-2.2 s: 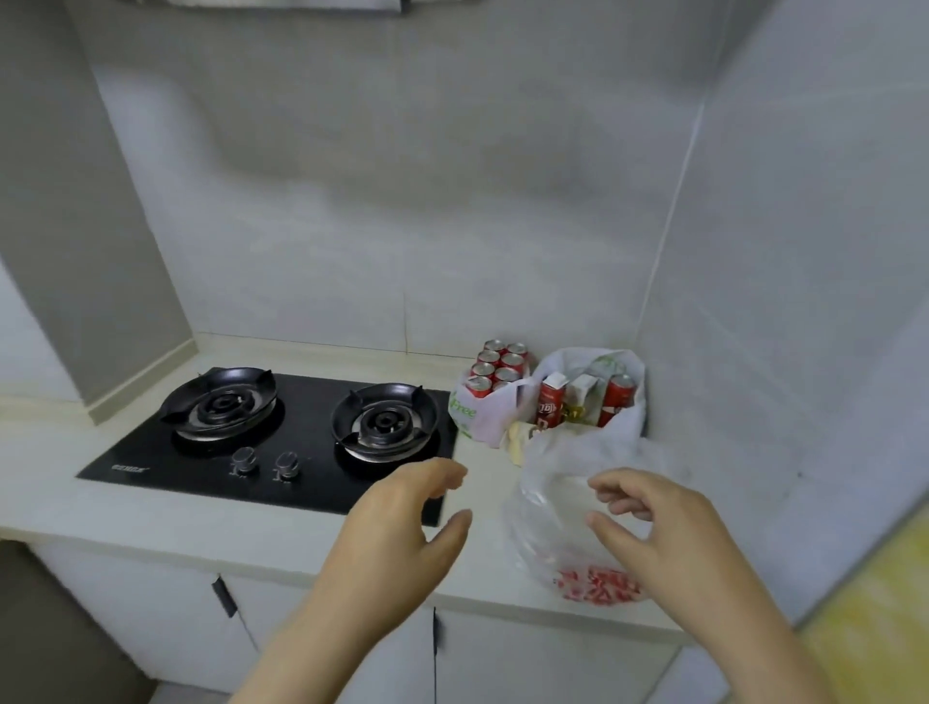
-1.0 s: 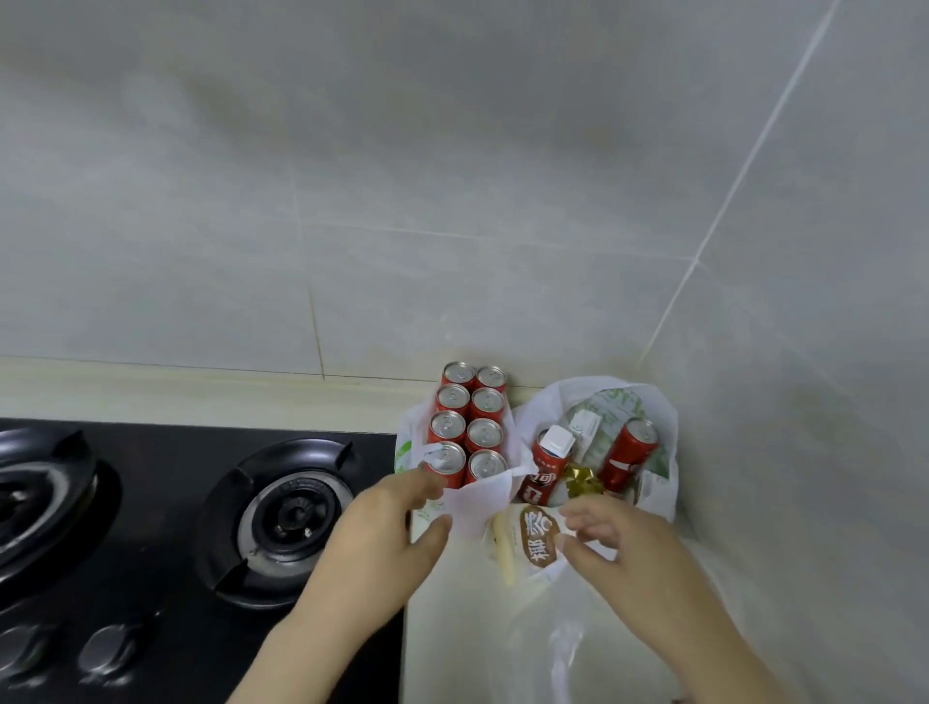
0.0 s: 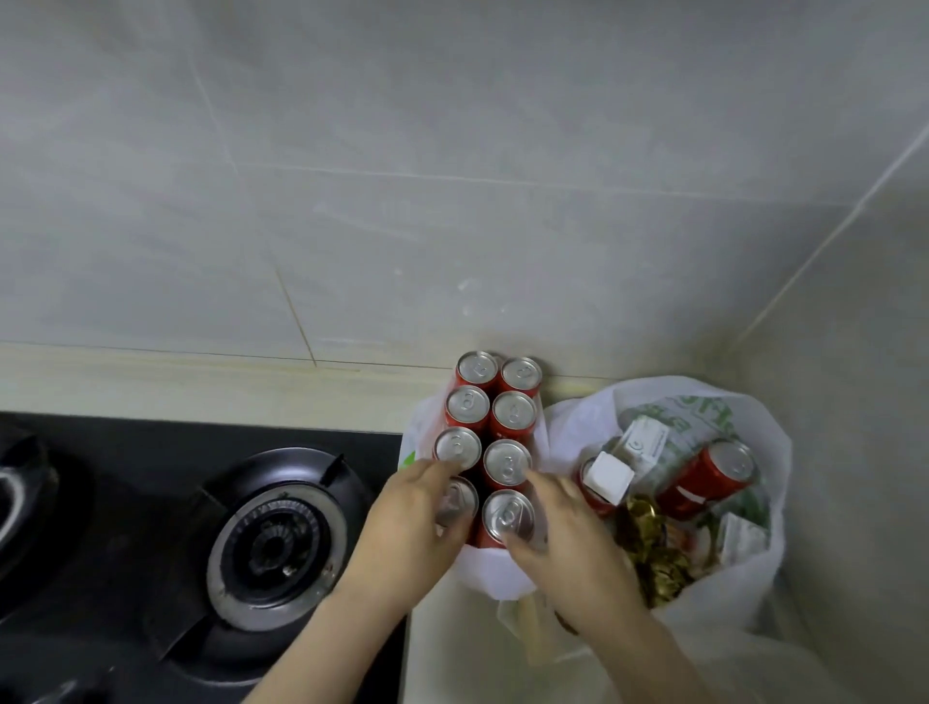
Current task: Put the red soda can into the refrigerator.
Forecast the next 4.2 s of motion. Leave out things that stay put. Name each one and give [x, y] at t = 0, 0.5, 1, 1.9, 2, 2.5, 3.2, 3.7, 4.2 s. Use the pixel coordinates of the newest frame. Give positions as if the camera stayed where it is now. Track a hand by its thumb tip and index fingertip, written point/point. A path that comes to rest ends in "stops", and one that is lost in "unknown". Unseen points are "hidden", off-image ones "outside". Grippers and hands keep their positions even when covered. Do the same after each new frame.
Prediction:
red soda can: [456, 507] [453, 510] [450, 514] [175, 603] hidden hidden hidden hidden hidden
red soda can: [507, 521] [508, 522] [509, 521] [594, 610] hidden hidden hidden hidden hidden
left hand: [467, 508]/[467, 475] [470, 531]/[453, 489] [472, 532]/[456, 503] unknown
right hand: [504, 519]/[519, 455] [495, 536]/[511, 504] [496, 534]/[519, 531] unknown

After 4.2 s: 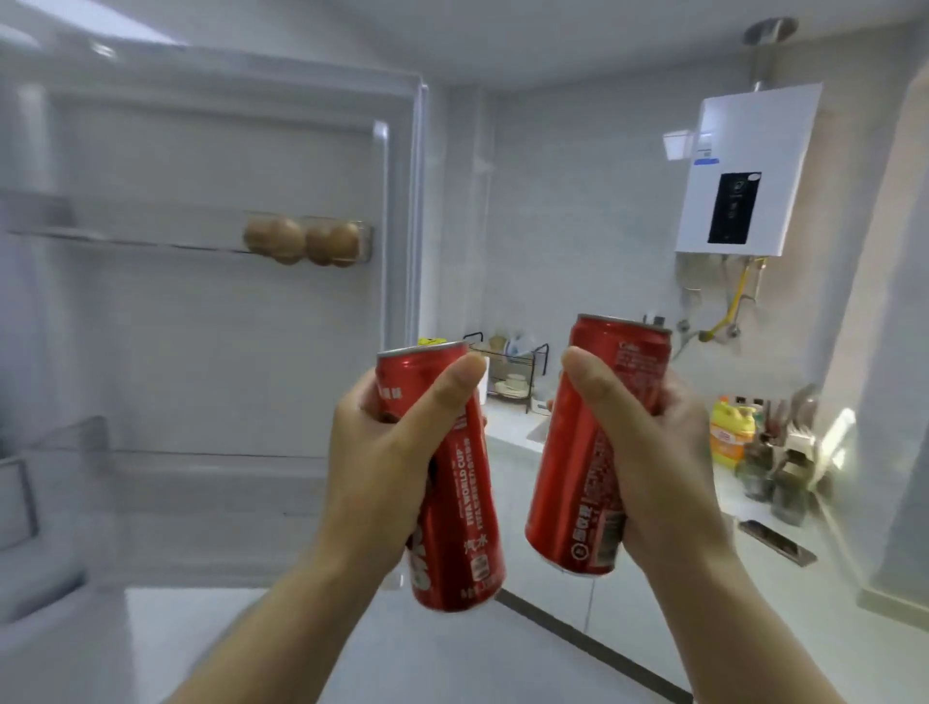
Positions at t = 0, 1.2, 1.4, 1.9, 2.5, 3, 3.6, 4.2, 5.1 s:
red soda can: [444, 476] outside outside outside outside outside outside outside outside
red soda can: [595, 444] [12, 380] outside outside outside outside outside outside outside
left hand: [497, 375]/[463, 382] outside outside outside outside outside outside outside outside
right hand: [560, 365]/[573, 372] outside outside outside outside outside outside outside outside

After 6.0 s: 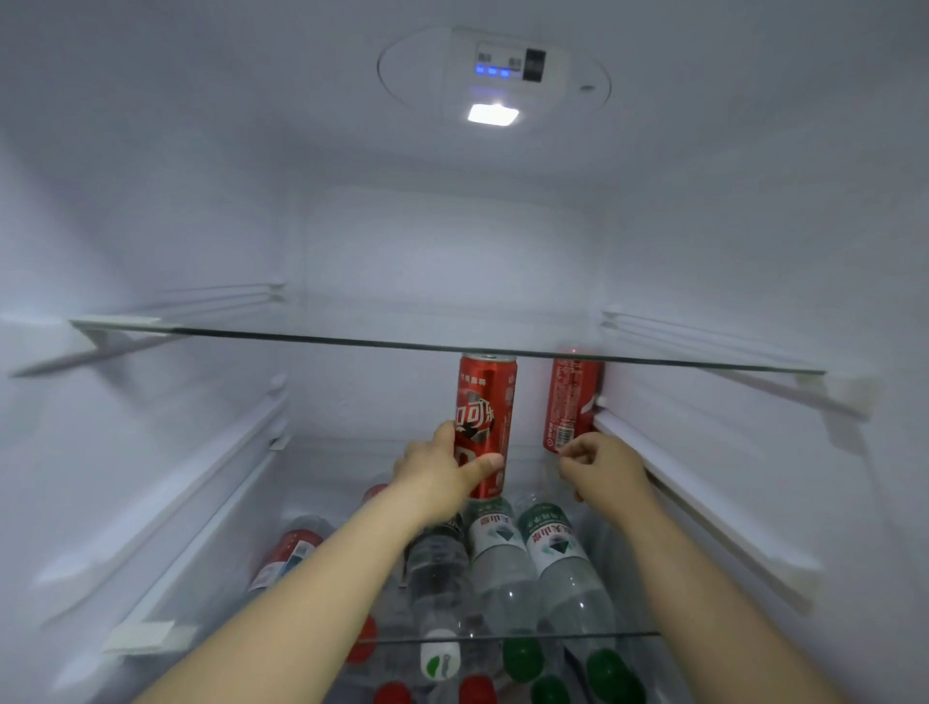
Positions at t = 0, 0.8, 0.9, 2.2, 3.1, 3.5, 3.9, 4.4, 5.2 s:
red soda can: [482, 425] [505, 401] [518, 401] [509, 417] hidden hidden hidden hidden hidden
left hand: [502, 451]/[464, 426] [501, 453]/[496, 415] [504, 455]/[502, 414] [748, 648]/[741, 558] unknown
right hand: [560, 462]/[556, 458] [557, 460]/[559, 455] [560, 461]/[561, 455] [903, 694]/[886, 634] unknown

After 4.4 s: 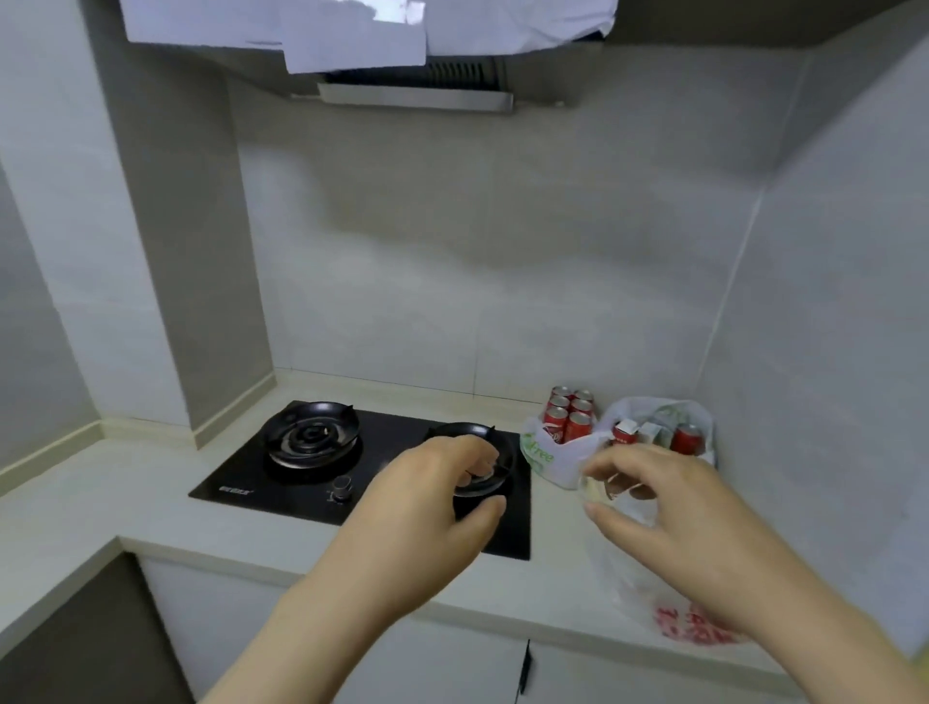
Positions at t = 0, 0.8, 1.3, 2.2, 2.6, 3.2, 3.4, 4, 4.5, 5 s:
red soda can: [553, 425] [553, 425] [553, 425] [553, 425] [555, 423] [552, 423] [553, 404] [529, 314] [516, 278] [471, 285]
red soda can: [578, 430] [578, 430] [578, 430] [578, 430] [576, 428] [579, 428] [579, 414] [565, 319] [563, 265] [519, 263]
left hand: [505, 489]/[508, 450] [554, 398]/[556, 384] [533, 390]/[535, 381] [556, 406]/[553, 396] [560, 418]/[555, 407] [561, 422]/[552, 407] [561, 403]/[554, 389] [539, 301]/[528, 285] [524, 233]/[517, 235] [471, 228]/[455, 226]
right hand: [582, 506]/[574, 483] [604, 419]/[598, 408] [577, 411]/[577, 400] [578, 418]/[577, 406] [571, 419]/[576, 412] [568, 418]/[577, 415] [569, 408]/[576, 397] [561, 313]/[568, 291] [567, 237]/[562, 230] [525, 227]/[503, 224]

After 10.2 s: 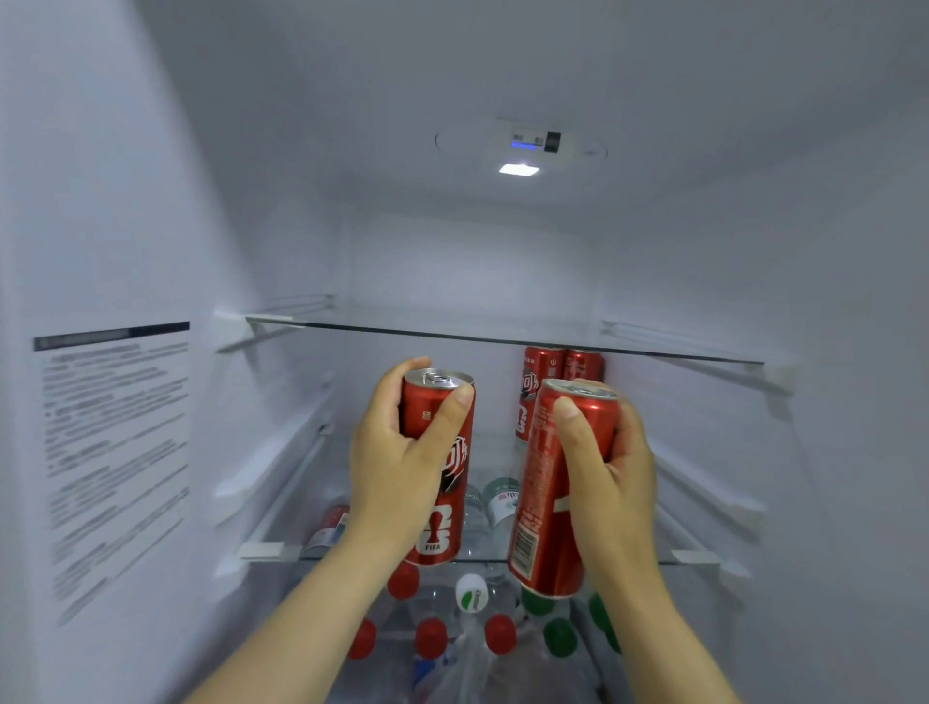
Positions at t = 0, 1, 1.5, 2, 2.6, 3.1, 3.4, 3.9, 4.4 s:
red soda can: [434, 466] [444, 430] [444, 429] [443, 430] [453, 404] [469, 393] stops
red soda can: [562, 488] [521, 416] [516, 413] [502, 394] stops
left hand: [464, 395]/[438, 359] [462, 455]/[441, 422] [460, 455]/[439, 433] [457, 460]/[444, 432] [464, 428]/[443, 416] [480, 416]/[454, 406] [476, 419]/[445, 411] [465, 447]/[437, 423] [506, 505]/[485, 485]
right hand: [565, 414]/[570, 387] [506, 467]/[524, 446] [497, 448]/[507, 461] [497, 455]/[500, 424] [529, 436]/[522, 435] [525, 436]/[522, 438] [524, 439]/[520, 441] [521, 452]/[518, 452] [561, 522]/[560, 515]

